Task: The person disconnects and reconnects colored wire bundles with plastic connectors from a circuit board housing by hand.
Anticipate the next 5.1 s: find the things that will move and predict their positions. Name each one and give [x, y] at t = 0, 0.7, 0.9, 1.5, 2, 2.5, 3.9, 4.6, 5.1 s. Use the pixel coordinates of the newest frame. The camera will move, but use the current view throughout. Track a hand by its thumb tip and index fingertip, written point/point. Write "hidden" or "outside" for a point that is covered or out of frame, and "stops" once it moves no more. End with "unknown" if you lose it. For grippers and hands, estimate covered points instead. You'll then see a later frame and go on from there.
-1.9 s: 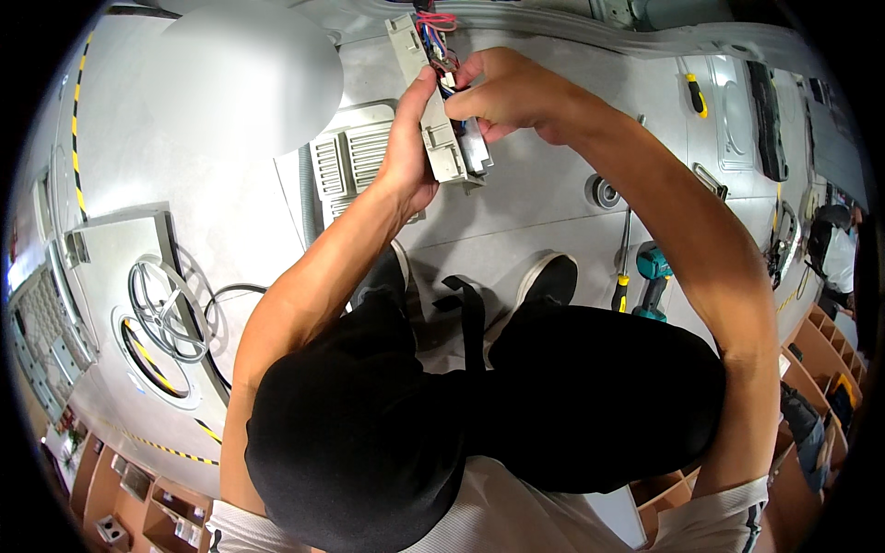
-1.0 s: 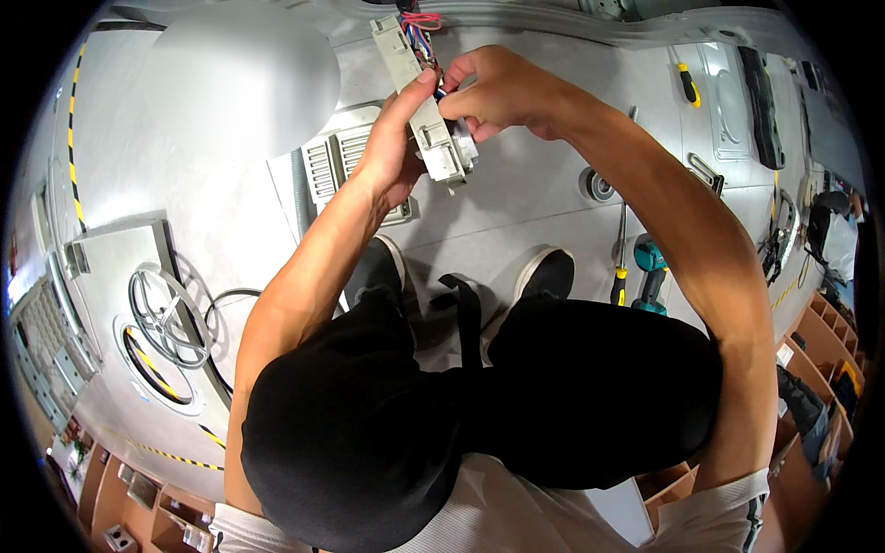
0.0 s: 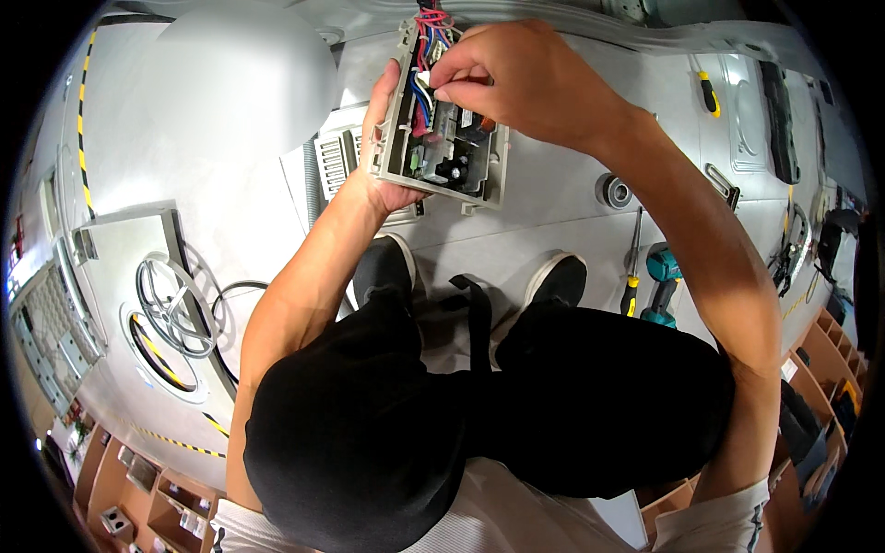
beige circuit board housing: [442, 124] [445, 112] [441, 112] [438, 121] [455, 115] [493, 99] [536, 80] [531, 80] [528, 81]
colored wire bundle with connectors: [429, 66] [439, 56] [436, 58] [426, 53] [431, 61] [456, 55] [535, 64] [521, 57] [526, 63]
left hand: [391, 60]/[476, 76] [413, 64]/[471, 86] [407, 64]/[469, 88] [395, 57]/[464, 81] [399, 61]/[478, 76] [427, 60]/[498, 85] [517, 59]/[536, 50] [503, 50]/[514, 38] [508, 55]/[515, 43]
right hand: [444, 94]/[444, 82] [457, 112]/[468, 100] [454, 107]/[465, 93] [457, 94]/[435, 92] [549, 102]/[542, 79] [531, 187]/[551, 106] [576, 123]/[569, 82] [570, 119]/[561, 79] [567, 121]/[559, 80]

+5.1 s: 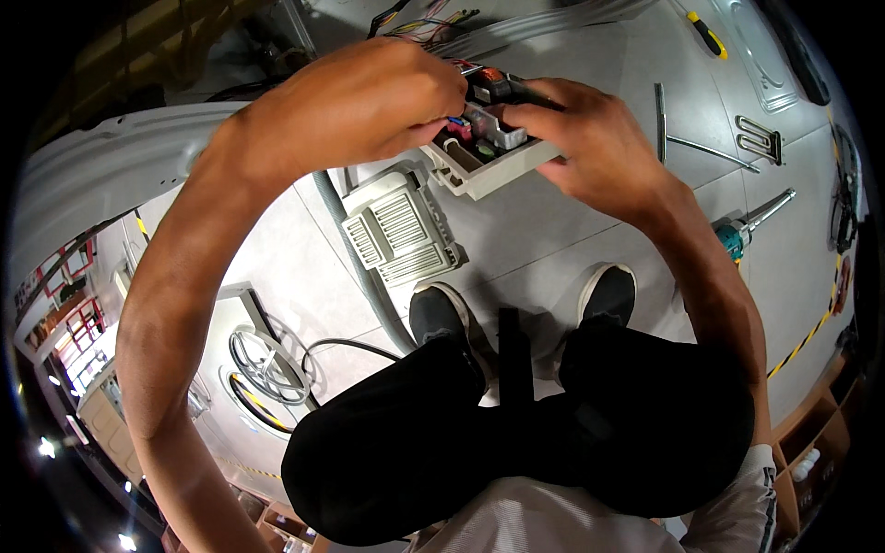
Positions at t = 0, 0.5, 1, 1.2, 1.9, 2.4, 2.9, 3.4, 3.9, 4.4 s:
beige circuit board housing: [478, 129] [478, 130] [476, 131] [475, 133] [476, 136] [476, 135] [469, 139] stops
colored wire bundle with connectors: [455, 122] [455, 126] [457, 125] [457, 127] [453, 127] [456, 127] [449, 134] [446, 140] [447, 138] [452, 145]
left hand: [434, 123]/[437, 107] [441, 129]/[433, 119] [430, 126]/[435, 112] [425, 123]/[441, 108] [419, 126]/[415, 115] [424, 125]/[420, 112] [425, 126]/[421, 118] [418, 136]/[416, 126] [424, 132]/[426, 123] [419, 130]/[412, 127]
right hand: [535, 151]/[506, 114] [532, 155]/[506, 119] [531, 163]/[506, 120] [530, 166]/[505, 120] [525, 170]/[503, 127] [526, 168]/[502, 127] [522, 168]/[494, 128] [521, 178]/[494, 137] stops

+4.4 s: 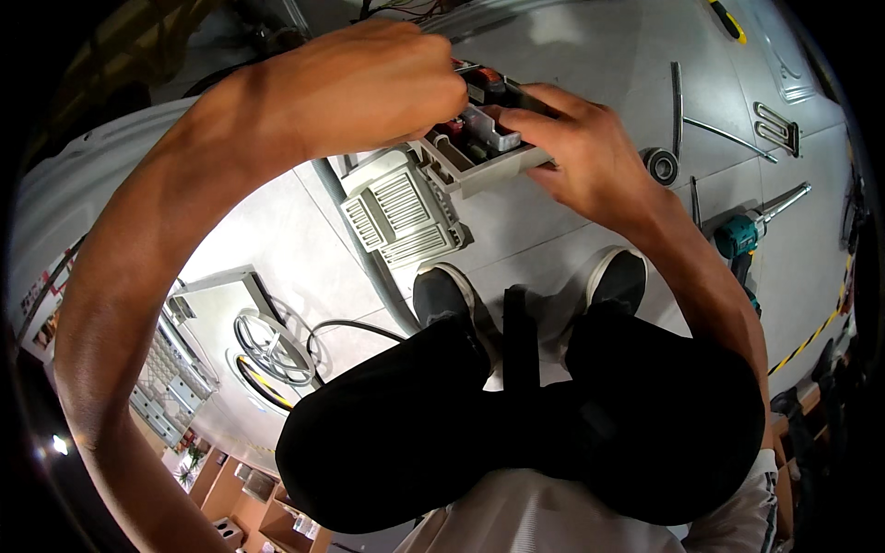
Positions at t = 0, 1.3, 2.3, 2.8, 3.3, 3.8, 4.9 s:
beige circuit board housing: [470, 122] [446, 137] [442, 138] [434, 136] [438, 137] [447, 131] [431, 150]
colored wire bundle with connectors: [451, 124] [388, 103] [410, 104] [406, 99] [404, 93] [410, 86] [406, 118]
left hand: [415, 109]/[405, 107] [363, 143]/[429, 144] [410, 127]/[473, 113] [419, 124]/[468, 108] [424, 122]/[442, 105] [435, 124]/[423, 118] [396, 125]/[450, 120]
right hand: [529, 161]/[497, 112] [516, 184]/[489, 124] [460, 150]/[467, 126] [468, 142]/[480, 140] [460, 150]/[475, 146] [475, 139]/[486, 129] [442, 165]/[462, 154]

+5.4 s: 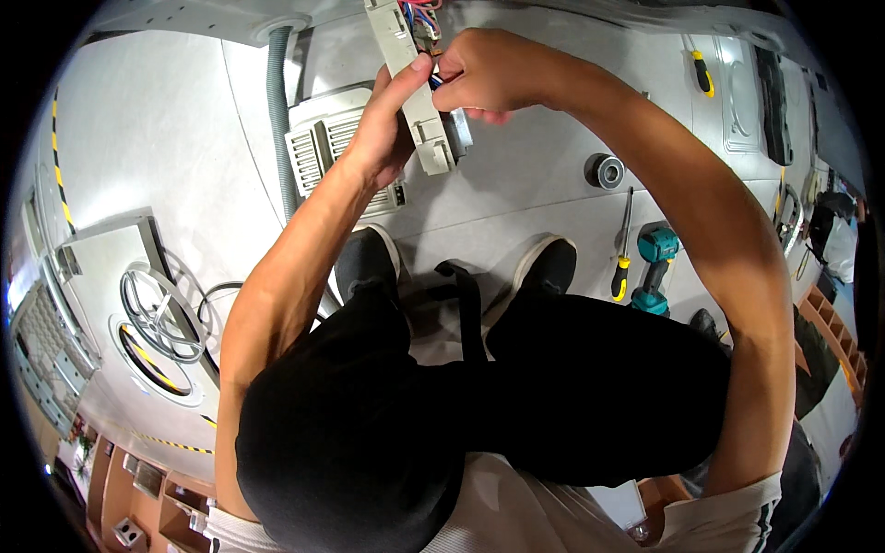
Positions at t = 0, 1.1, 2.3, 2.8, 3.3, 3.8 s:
beige circuit board housing: [418, 88] [429, 86] [437, 92] [440, 98] [443, 96] [446, 84]
colored wire bundle with connectors: [425, 37] [416, 41] [410, 64] [403, 80] [405, 73] [413, 29]
left hand: [423, 61]/[439, 64] [386, 51]/[451, 67] [379, 50]/[450, 61] [364, 50]/[449, 56] [365, 47]/[453, 53] [376, 43]/[459, 52]
right hand: [447, 103]/[473, 104] [470, 103]/[488, 101] [507, 142]/[509, 139] [512, 136]/[510, 136] [512, 131]/[511, 133] [525, 100]/[525, 107]

